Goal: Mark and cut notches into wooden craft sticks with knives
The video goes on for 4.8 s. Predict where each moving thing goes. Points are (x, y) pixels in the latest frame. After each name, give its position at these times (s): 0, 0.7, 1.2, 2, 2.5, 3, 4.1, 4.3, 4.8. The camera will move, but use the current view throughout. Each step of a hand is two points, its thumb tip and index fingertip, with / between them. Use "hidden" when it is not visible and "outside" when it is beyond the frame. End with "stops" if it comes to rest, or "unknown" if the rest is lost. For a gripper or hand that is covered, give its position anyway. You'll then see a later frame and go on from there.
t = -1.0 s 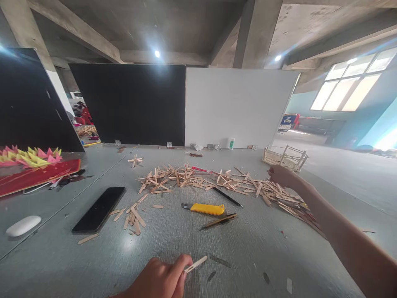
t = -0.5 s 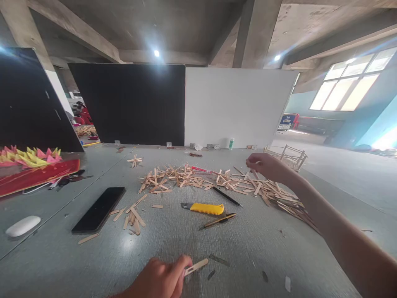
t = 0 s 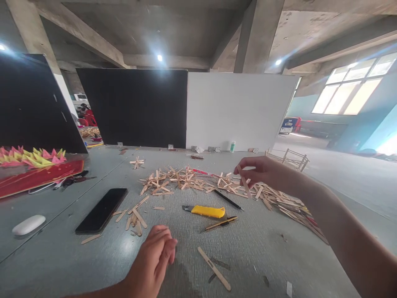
plain wooden craft stick: (244, 181) (244, 193) (211, 214) (196, 232) (186, 244) (191, 231) (161, 266) (171, 244) (161, 259)
left hand: (171, 238)/(176, 253) (177, 262)/(181, 211) (153, 213)/(184, 205) (160, 217)/(190, 211) (165, 223)/(199, 232) (166, 230)/(205, 245) (135, 203)/(167, 198) (132, 201)/(164, 196) (138, 199)/(167, 194)
right hand: (236, 173)/(239, 178) (233, 184)/(240, 190) (204, 202)/(206, 200) (204, 204)/(199, 203) (189, 227)/(187, 227) (194, 217)/(188, 216) (176, 266)/(178, 285) (178, 256)/(181, 275) (183, 254)/(183, 268)

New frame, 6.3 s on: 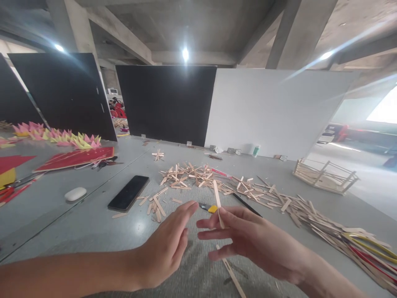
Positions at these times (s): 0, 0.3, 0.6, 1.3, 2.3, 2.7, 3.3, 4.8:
plain wooden craft stick: (218, 204) (203, 245) (210, 234) outside (192, 183) (209, 218) (247, 297) (190, 247)
left hand: (182, 231)/(195, 206) (189, 238)/(202, 229) (186, 244)/(200, 238) (229, 291)/(235, 289) (187, 194)/(192, 202) (206, 259)/(204, 259) (224, 284)/(222, 278) (183, 219)/(195, 225)
right hand: (219, 207)/(210, 223) (202, 239)/(208, 276) (252, 175)/(213, 173) (229, 203)/(190, 203) (227, 200)/(186, 203) (239, 191)/(195, 190) (239, 195)/(198, 191) (266, 192)/(209, 184)

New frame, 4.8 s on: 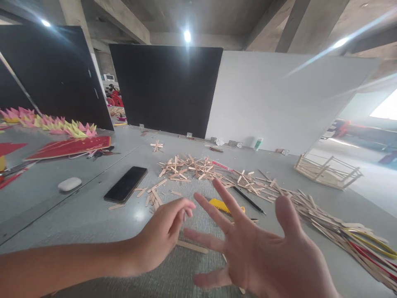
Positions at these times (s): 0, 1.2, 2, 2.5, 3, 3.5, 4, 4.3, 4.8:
left hand: (183, 214)/(195, 219) outside/(187, 294) outside unknown
right hand: (278, 189)/(213, 179) (264, 230)/(193, 216) (280, 252)/(181, 223) (259, 239)/(181, 224) (254, 250)/(184, 225) (270, 232)/(186, 213) (251, 269)/(181, 218) (238, 221)/(186, 216) (251, 212)/(191, 206)

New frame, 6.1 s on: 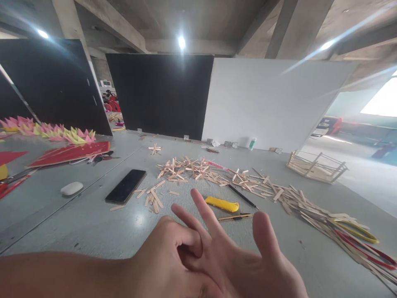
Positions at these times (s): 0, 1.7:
left hand: outside/(187, 276) (192, 284)/(196, 269)
right hand: (259, 203)/(193, 193) (237, 202)/(194, 194)

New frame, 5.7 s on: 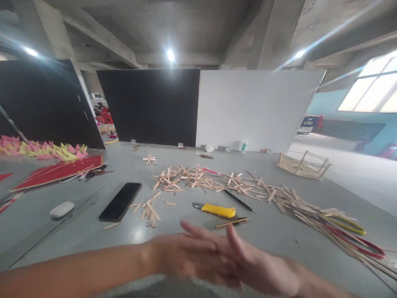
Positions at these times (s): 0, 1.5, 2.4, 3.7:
slotted wooden craft stick: hidden (265, 245) (271, 254) outside
plain wooden craft stick: hidden (181, 252) (170, 228) (160, 211)
right hand: (219, 223)/(183, 241) (290, 264)/(272, 257) (297, 271)/(286, 277) outside/(180, 292)

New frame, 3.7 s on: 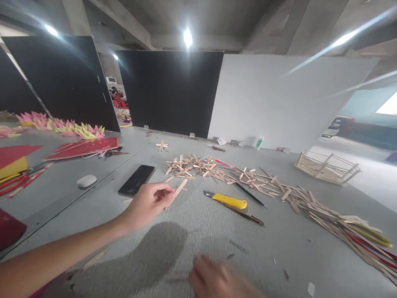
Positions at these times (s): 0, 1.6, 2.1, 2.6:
plain wooden craft stick: (177, 192) (171, 182) (172, 180) (180, 193)
left hand: (175, 193)/(176, 199) (169, 184)/(169, 191) (169, 185)/(170, 188) (178, 196)/(178, 201)
right hand: (194, 280)/(190, 264) outside (179, 210)/(178, 204) (251, 282)/(244, 264)

